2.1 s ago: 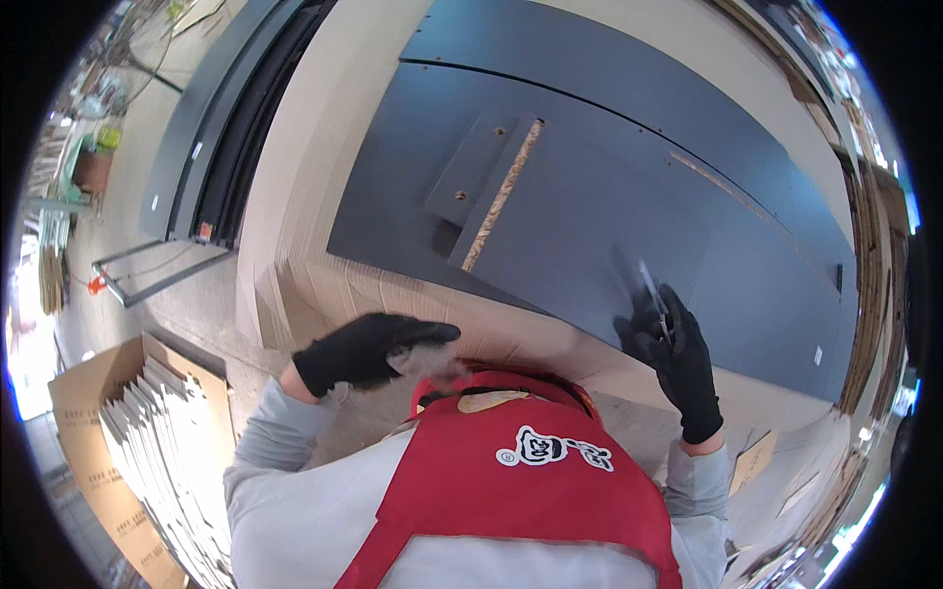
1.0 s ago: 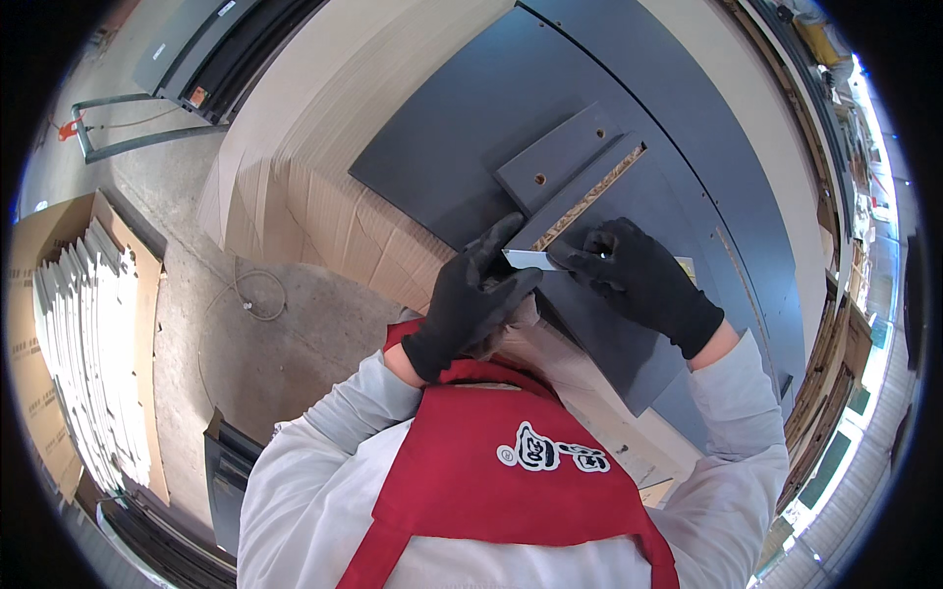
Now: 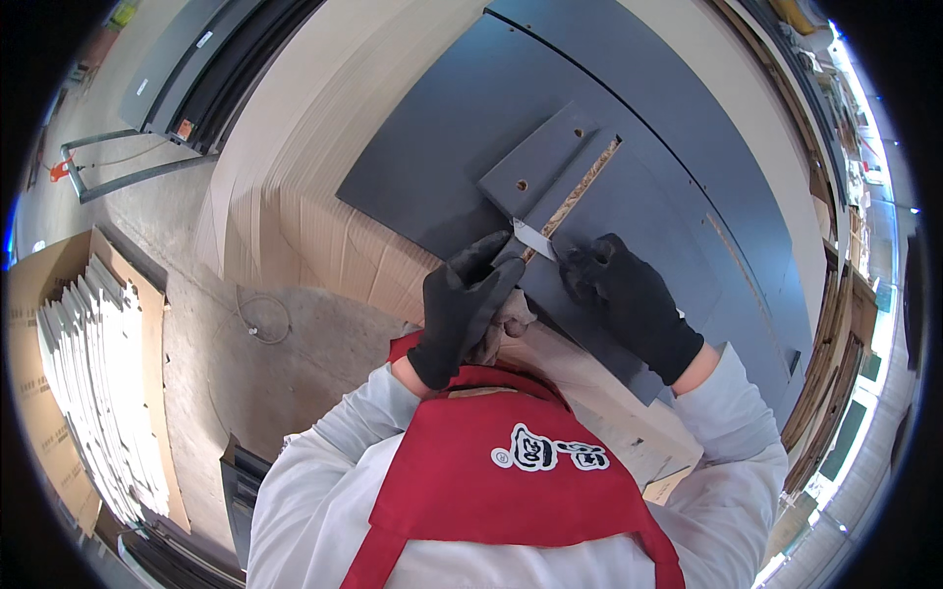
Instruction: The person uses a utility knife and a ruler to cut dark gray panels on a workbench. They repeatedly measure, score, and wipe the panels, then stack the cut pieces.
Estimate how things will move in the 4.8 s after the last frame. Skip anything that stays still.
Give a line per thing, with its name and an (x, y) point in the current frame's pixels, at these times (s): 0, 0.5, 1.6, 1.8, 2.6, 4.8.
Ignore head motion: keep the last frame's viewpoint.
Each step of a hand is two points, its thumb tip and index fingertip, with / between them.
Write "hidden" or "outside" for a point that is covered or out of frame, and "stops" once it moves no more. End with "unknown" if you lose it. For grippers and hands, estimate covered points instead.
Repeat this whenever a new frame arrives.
utility knife: (560, 259) (575, 236) (630, 151) (692, 235) (635, 465) (658, 375)
beige wiping cloth: (507, 318) (507, 317) (501, 316) (442, 319) (657, 295) (622, 245)
small dark gray grooved panel: (619, 265) (622, 264) (610, 263) (598, 257) stops
left hand: (512, 267)/(503, 241) (509, 266)/(501, 241) (504, 262)/(501, 239) (447, 261)/(462, 262) (637, 337)/(666, 317) (597, 265)/(632, 246)
right hand: (584, 283)/(566, 263) (594, 261)/(593, 246) (627, 165)/(632, 139) (674, 239)/(688, 208) (638, 456)/(623, 452) (661, 388)/(664, 368)

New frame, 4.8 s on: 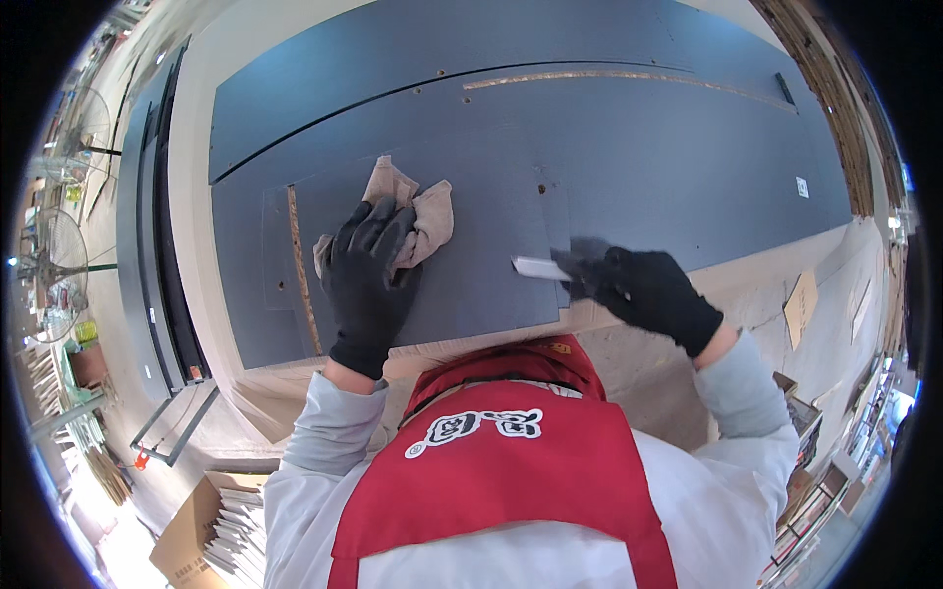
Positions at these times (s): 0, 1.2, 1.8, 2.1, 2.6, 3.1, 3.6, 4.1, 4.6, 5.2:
utility knife: (578, 275) (547, 134) (529, 127) (415, 149) (312, 90) (552, 235) (614, 214) (354, 209) (416, 181) (406, 213)
beige wiping cloth: (404, 221) (402, 235) (409, 238) (426, 247) (426, 238) (491, 203) (371, 270) (378, 329) (388, 316) (388, 322)
small dark gray grooved panel: (420, 247) (423, 255) (422, 252) (421, 252) (417, 248) (416, 245) (425, 248) (429, 258) (449, 255) (449, 254)
left hand: (406, 254)/(407, 214) (415, 267)/(397, 227) (428, 265)/(411, 230) (443, 276)/(435, 245) (451, 264)/(440, 234) (487, 226)/(481, 180) (368, 291)/(363, 251) (379, 339)/(385, 304) stops
right hand: (591, 286)/(582, 262) (566, 128)/(552, 120) (545, 118)/(527, 110) (430, 130)/(418, 128) (339, 96)/(309, 89) (555, 252)/(529, 263) (617, 181)/(604, 180) (351, 215)/(369, 198) (410, 196)/(424, 186) (392, 215)/(399, 204)

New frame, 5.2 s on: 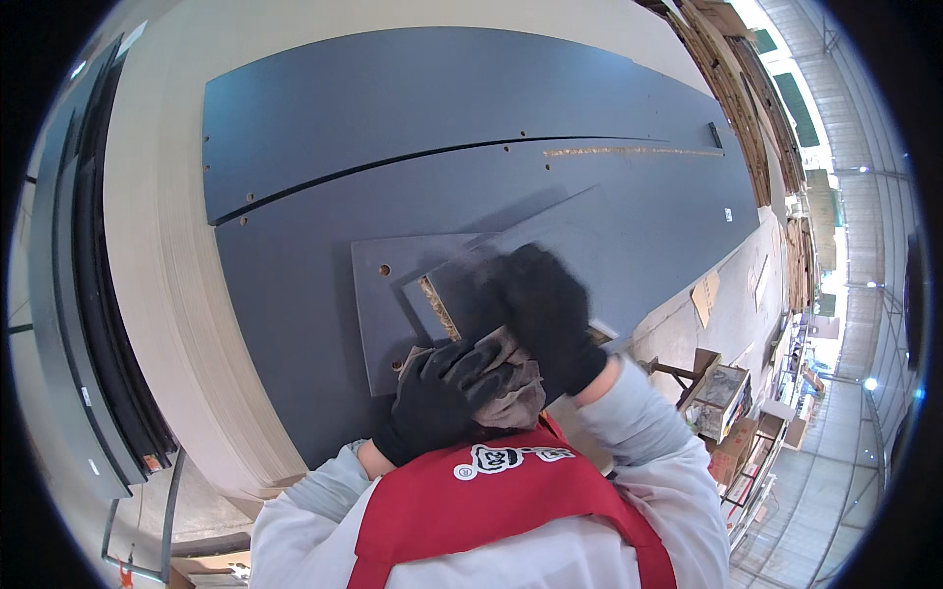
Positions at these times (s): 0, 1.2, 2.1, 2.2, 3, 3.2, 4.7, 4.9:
utility knife: (516, 275) (611, 342) (636, 369) (634, 356) (638, 321) (594, 414) (639, 305) (660, 274)
beige wiping cloth: (501, 380) (463, 229) (458, 252) (551, 304) (408, 363) (494, 262) (465, 298) (454, 298)
small dark gray grooved panel: (523, 306) (499, 287) (502, 289) (502, 289) (527, 289) (542, 297) (535, 293) (532, 286)
left hand: (492, 393)/(499, 368) (443, 245)/(454, 195) (470, 279)/(465, 270) (550, 338)/(547, 321) (403, 383)/(384, 353) (465, 284)/(482, 241) (447, 328)/(457, 287) (435, 329)/(436, 292)
right hand: (501, 277)/(502, 266) (588, 345)/(600, 330) (614, 376)/(611, 352) (616, 359)/(612, 336) (623, 342)/(615, 341) (600, 421)/(592, 430) (631, 327)/(641, 300) (647, 275)/(646, 256)

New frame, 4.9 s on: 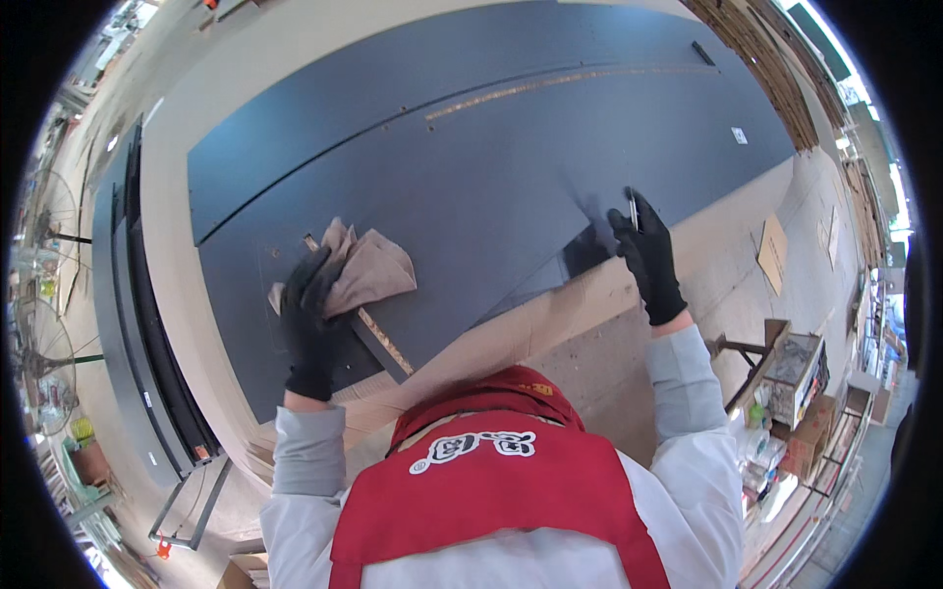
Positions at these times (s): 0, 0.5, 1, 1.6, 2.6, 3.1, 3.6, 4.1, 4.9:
utility knife: (634, 214) (604, 216) (762, 186) (713, 31) (675, 37) (582, 198) (594, 228) (588, 230) (599, 228)
beige wiping cloth: (361, 269) (356, 348) (398, 263) (380, 299) (403, 288) (277, 232) (300, 266) (295, 262) (515, 211)
small dark gray grooved panel: (442, 247) (466, 240) (684, 98) (655, 22) (647, 30) stops
small dark gray panel with holes and white label: (274, 265) (274, 265) (428, 242) (386, 297) (407, 303) (410, 261) (412, 266) (421, 264) (418, 281)
left hand: (351, 300)/(335, 264) (359, 369)/(341, 359) (387, 287)/(375, 271) (374, 311)/(360, 309) (407, 308)/(383, 293) (290, 249)/(272, 240) (316, 279)/(282, 245) (346, 258)/(334, 235) (532, 243)/(532, 209)
right hand: (612, 216)/(614, 196) (582, 234)/(577, 215) (757, 175)/(748, 165) (702, 29)/(698, 32) (675, 31)/(666, 20) (568, 211)/(557, 193) (571, 242)/(570, 214) (565, 247)/(564, 220) (584, 230)/(564, 231)

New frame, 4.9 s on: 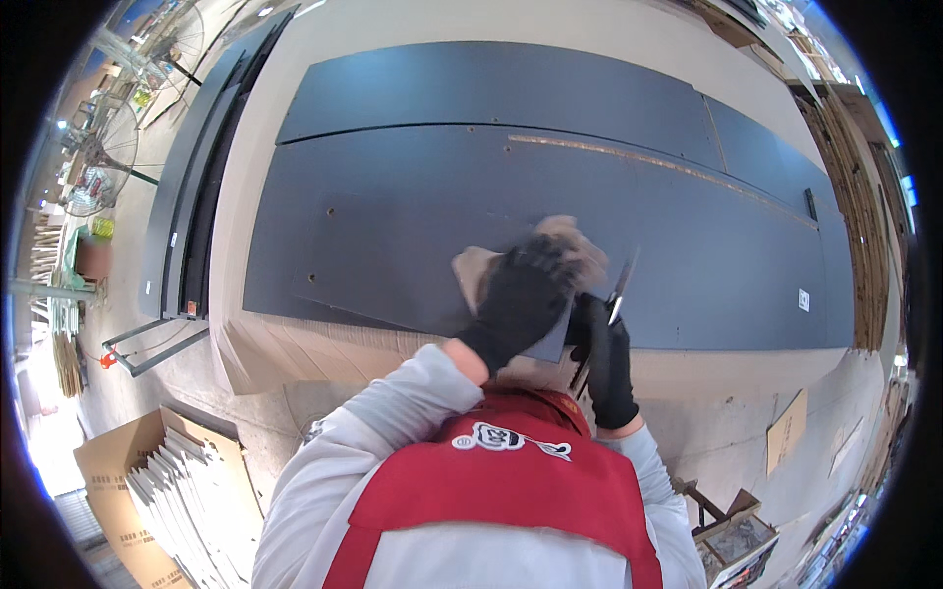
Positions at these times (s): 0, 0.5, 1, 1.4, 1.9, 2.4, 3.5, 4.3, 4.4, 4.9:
utility knife: (611, 312) (585, 428) (674, 380) (632, 315) (679, 315) (645, 289) (644, 291) (603, 346) (588, 363) (570, 387)
beige wiping cloth: (545, 258) (427, 234) (312, 263) (573, 379) (556, 298) (497, 215) (489, 232) (466, 213) (433, 212) (435, 221)
left hand: (545, 293)/(561, 264) (448, 270)/(454, 247) (325, 293)/(327, 278) (529, 384)/(555, 369) (529, 320)/(547, 307) (479, 242)/(487, 210) (478, 244)/(481, 221) (447, 230)/(449, 206) (424, 225)/(421, 201) (424, 233)/(423, 208)
right hand: (595, 307)/(580, 299) (601, 452)/(596, 462) (652, 383)/(645, 390) (647, 284)/(617, 284) (682, 307)/(677, 289) (645, 283)/(632, 266) (647, 288)/(635, 267) (590, 372)/(605, 331) (584, 388)/(591, 348) (571, 410)/(573, 374)

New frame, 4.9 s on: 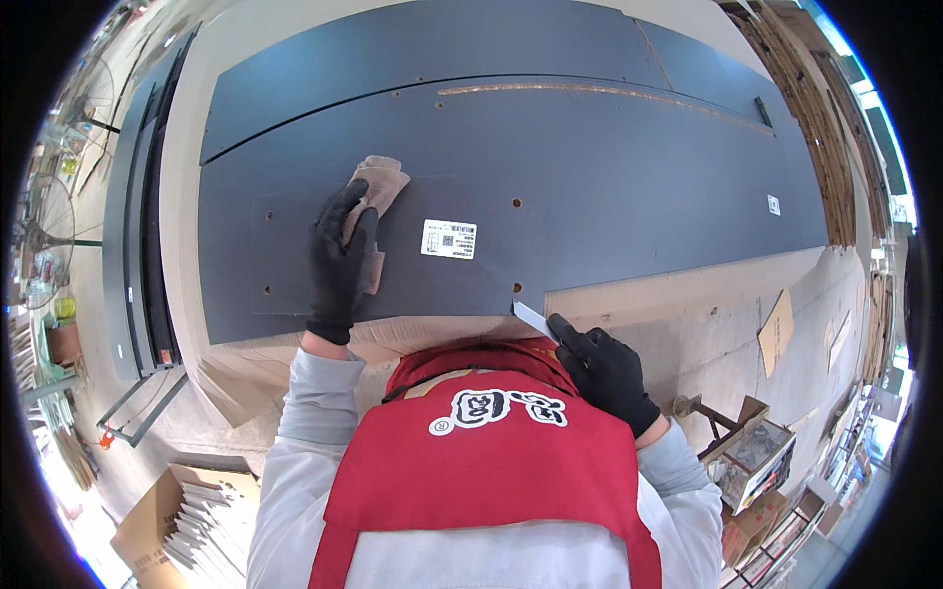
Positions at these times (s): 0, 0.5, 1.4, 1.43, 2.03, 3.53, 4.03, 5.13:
utility knife: (557, 334) (563, 330) (565, 209) (567, 215) (570, 194) (382, 166) (312, 177) hidden
beige wiping cloth: (374, 199) (374, 198) (377, 201) (377, 200) (315, 225) (389, 234) (395, 233) (575, 226)
small dark gray panel with holes and white label: (395, 243) (395, 243) (395, 243) (395, 243) (394, 260) (379, 257) (365, 259) (391, 246)
left hand: (365, 214)/(358, 189) (365, 216)/(359, 191) (365, 220)/(361, 195) (365, 220)/(362, 195) (311, 244)/(296, 227) (382, 270)/(379, 237) (398, 268)/(386, 236) (546, 258)/(568, 227)
right hand: (563, 358)/(556, 321) (571, 354)/(563, 317) (582, 235)/(570, 210) (583, 232)/(570, 208) (588, 196)/(567, 182) (399, 159)/(379, 159) (323, 172)/(312, 173) (603, 408)/(603, 406)

